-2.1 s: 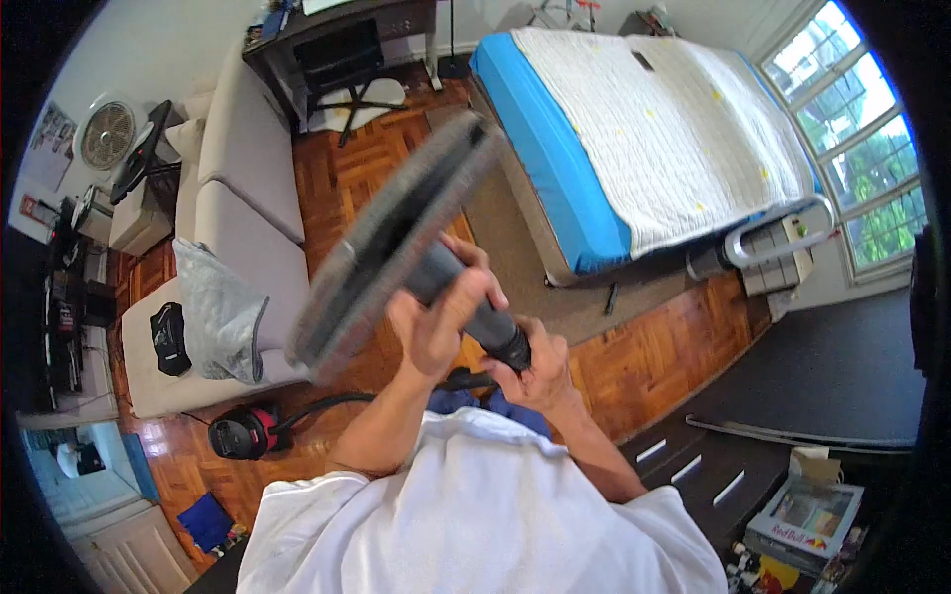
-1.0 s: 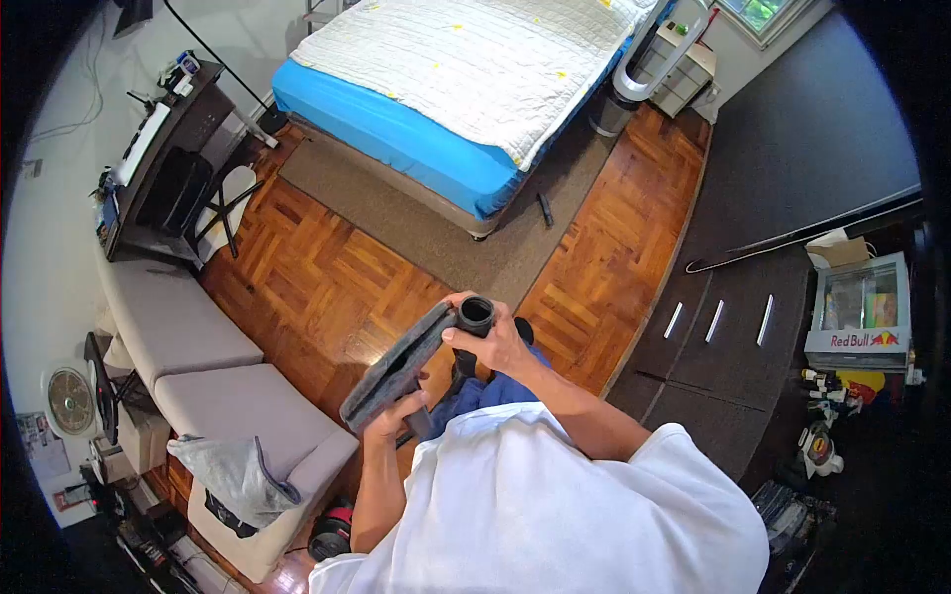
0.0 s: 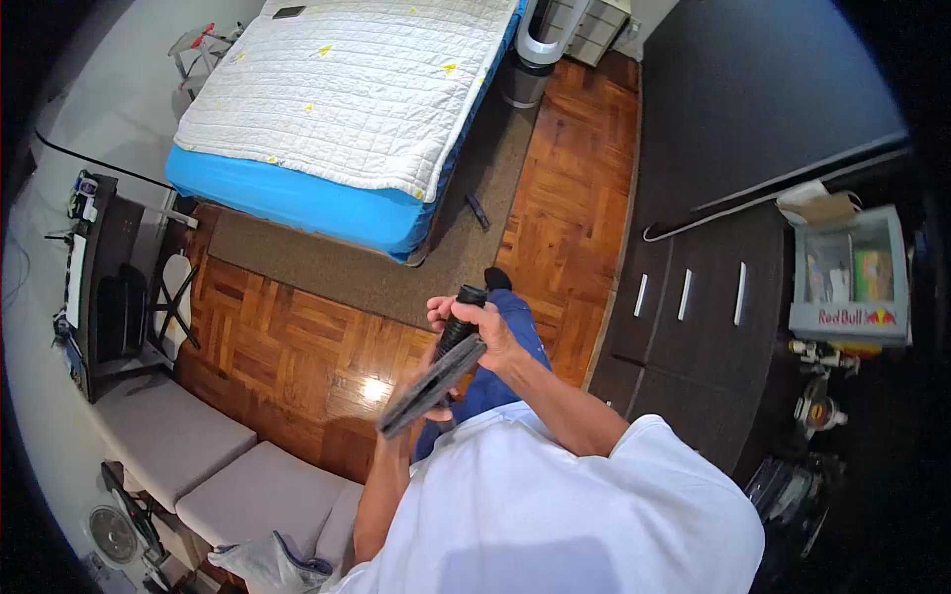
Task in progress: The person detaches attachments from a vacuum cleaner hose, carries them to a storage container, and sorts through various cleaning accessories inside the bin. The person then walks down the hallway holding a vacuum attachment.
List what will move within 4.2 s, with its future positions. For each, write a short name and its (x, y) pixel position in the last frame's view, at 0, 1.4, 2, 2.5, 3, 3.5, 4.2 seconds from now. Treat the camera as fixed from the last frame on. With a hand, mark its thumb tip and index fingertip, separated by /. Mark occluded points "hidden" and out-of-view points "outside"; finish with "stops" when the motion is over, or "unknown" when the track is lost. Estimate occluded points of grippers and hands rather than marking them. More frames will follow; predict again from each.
grey T-shaped vacuum brush nozzle: (432, 386) (491, 257) (467, 295) (469, 283) (456, 282) (439, 429) (528, 544)
black vacuum hose: (462, 319) (482, 299) (460, 289) (405, 321) (405, 279) (388, 390) outside
slim black crevice nozzle: (477, 211) (529, 179) (503, 181) (504, 200) (507, 182) (481, 228) (357, 507)
left hand: (450, 415)/(448, 380) (492, 257)/(490, 248) (467, 291)/(465, 281) (459, 284)/(459, 278) (446, 292)/(444, 285) (453, 436)/(449, 439) (538, 540)/(543, 541)
right hand: (457, 303)/(442, 302) (535, 190)/(520, 188) (507, 200)/(496, 198) (492, 199)/(486, 205) (491, 195)/(492, 200) (487, 248)/(488, 249) (375, 507)/(367, 505)

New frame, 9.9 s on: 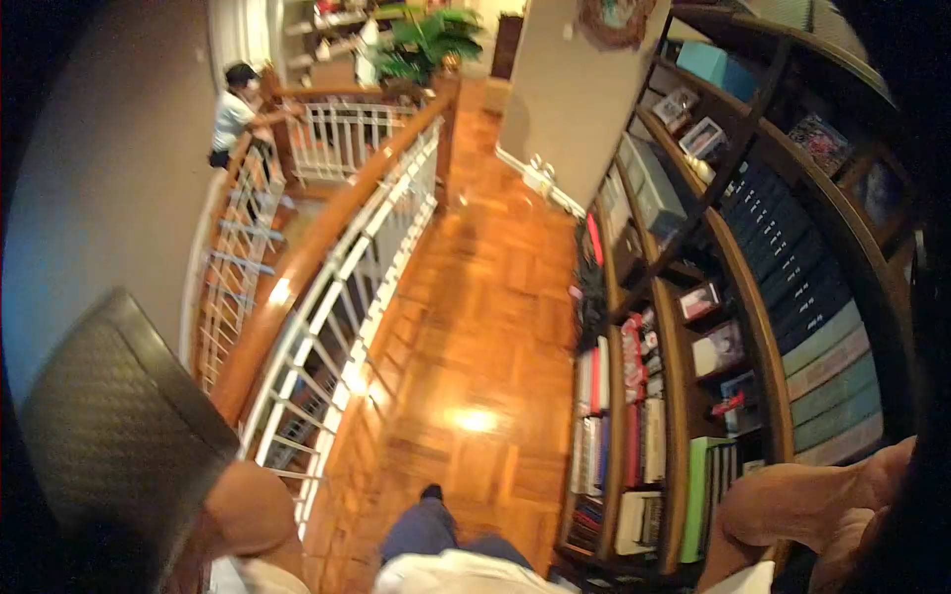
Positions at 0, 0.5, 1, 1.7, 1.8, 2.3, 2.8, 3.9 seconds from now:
grey T-shaped vacuum brush nozzle: (122, 438) (455, 119) (441, 209) (495, 106) (489, 105) (464, 88) hidden (369, 60)
left hand: outside (469, 135)/(462, 127) (442, 212)/(433, 210) (500, 106)/(494, 105) (494, 106)/(489, 106) (467, 88)/(460, 86) (433, 92)/(430, 94) (371, 59)/(367, 60)

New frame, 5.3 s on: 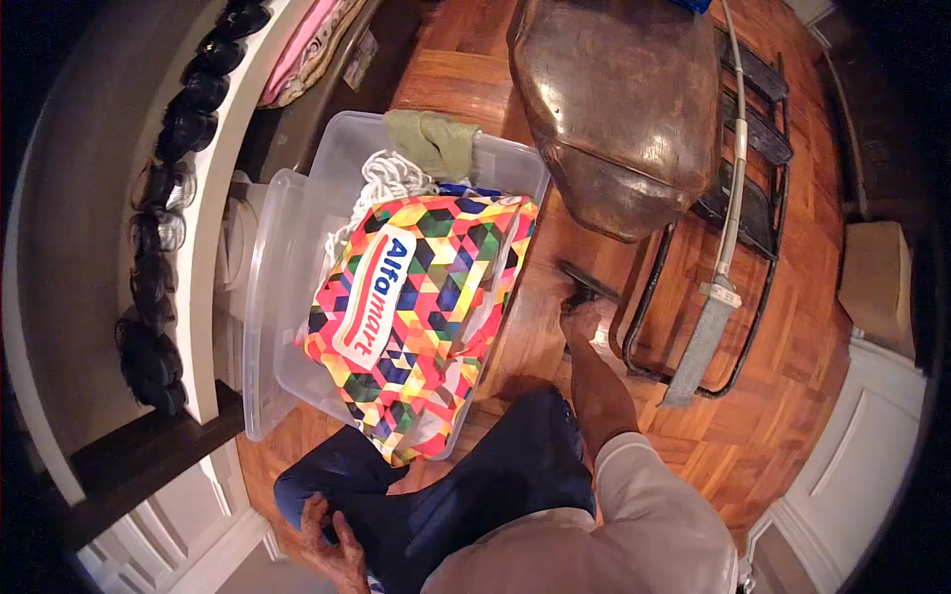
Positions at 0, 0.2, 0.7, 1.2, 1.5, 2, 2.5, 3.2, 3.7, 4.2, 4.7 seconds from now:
multicoloured Alfamart shopping bag: (416, 309) (416, 309) (417, 321) (231, 502) (264, 538) (333, 473) (325, 456) stops
colourful soft plastic package: hidden hidden hidden (441, 302) (441, 302) (441, 302) (441, 302) (409, 300) (605, 351) (576, 399) (590, 405)
left hand: (339, 511)/(325, 500) (372, 511)/(346, 495) (322, 347)/(321, 330) (179, 560)/(171, 544) (251, 570)/(248, 566) (310, 497)/(307, 491) (333, 453)/(322, 439) (398, 325)/(373, 283) (487, 468)/(412, 362) (561, 412)/(559, 369) (558, 433)/(578, 413)
right hand: (569, 298)/(587, 297) (553, 306)/(565, 302) (478, 339)/(496, 350) outside outside/(304, 592) (338, 496)/(349, 492) (372, 468)/(371, 463) (412, 350)/(457, 290) (599, 405)/(626, 358) (623, 417)/(628, 409) (618, 414)/(617, 399)

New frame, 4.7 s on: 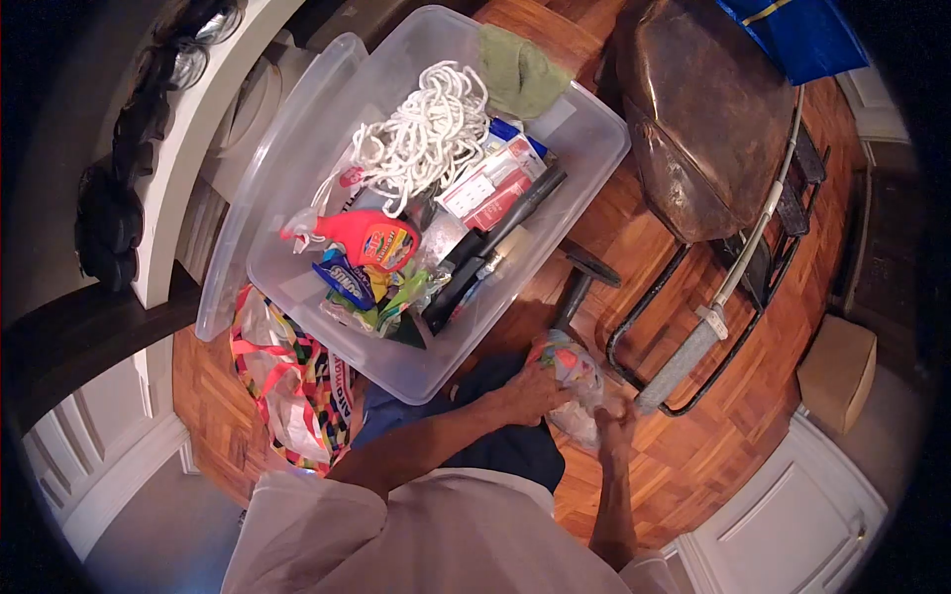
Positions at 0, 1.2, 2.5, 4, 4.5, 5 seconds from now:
grey T-shaped vacuum brush nozzle: (584, 273) (584, 273) (616, 283) (595, 310) (606, 324) (633, 328)
colourful soft plastic package: (569, 386) (526, 324) stops
long grey tapered vacuum tube: (502, 230) (502, 230) (502, 230) (496, 231) (462, 233) (431, 359)
short flat black crevice nozzle: (459, 255) (460, 259) (429, 248) (405, 258) hidden hidden
left hand: (544, 406)/(569, 390) (455, 268)/(444, 254) (422, 237)/(455, 215) (476, 256)/(469, 238) (465, 219)/(468, 226) (419, 381)/(448, 384)
right hand: (603, 402)/(602, 388) (577, 284)/(580, 295) (602, 298)/(595, 301) (573, 327)/(574, 328) (578, 339)/(579, 338) (605, 359)/(593, 336)

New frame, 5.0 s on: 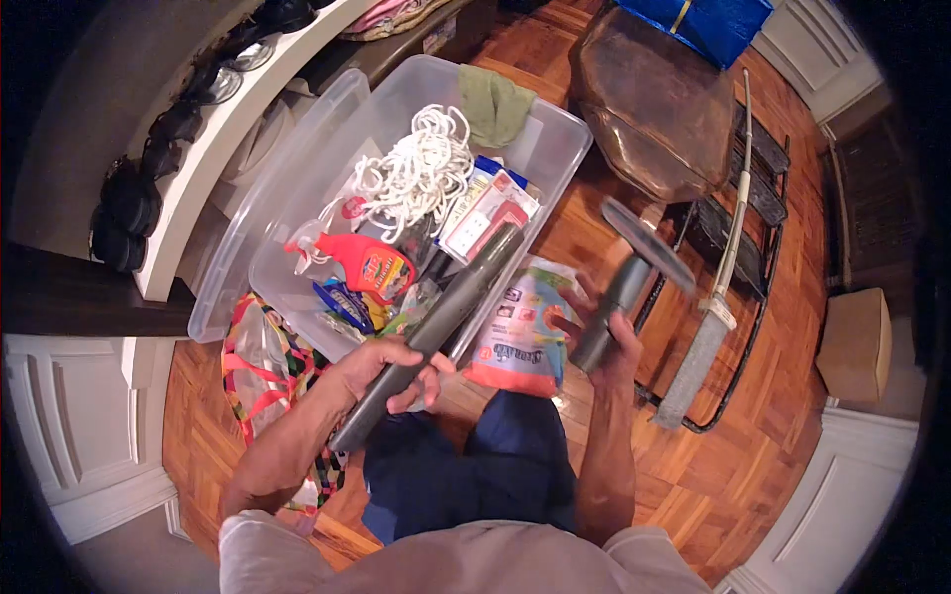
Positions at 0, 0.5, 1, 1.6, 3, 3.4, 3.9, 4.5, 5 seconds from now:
grey T-shaped vacuum brush nozzle: (630, 276) (652, 314) (680, 298) (678, 284) (666, 294) (644, 284) (675, 310) (691, 325) (644, 287)
long grey tapered vacuum tube: (428, 339) (466, 385) (487, 355) (462, 398) (467, 262) stops
short flat black crevice nozzle: hidden hidden hidden hidden hidden (450, 275) (418, 255) (387, 264) (437, 315)
left hand: (415, 350)/(447, 365) (426, 407)/(455, 391) (439, 425)/(441, 396) (449, 428)/(447, 396) (440, 263)/(429, 245) (449, 284)/(441, 269) (420, 228)/(417, 214) (377, 207)/(384, 211) (462, 274)/(450, 267)
right hand: (611, 312)/(594, 295) (627, 342)/(604, 321) (666, 310)/(627, 296) (648, 308)/(619, 304) (653, 304)/(632, 295) (628, 302)/(609, 292) (650, 327)/(630, 312) (665, 342)/(647, 327) (625, 304)/(607, 292)

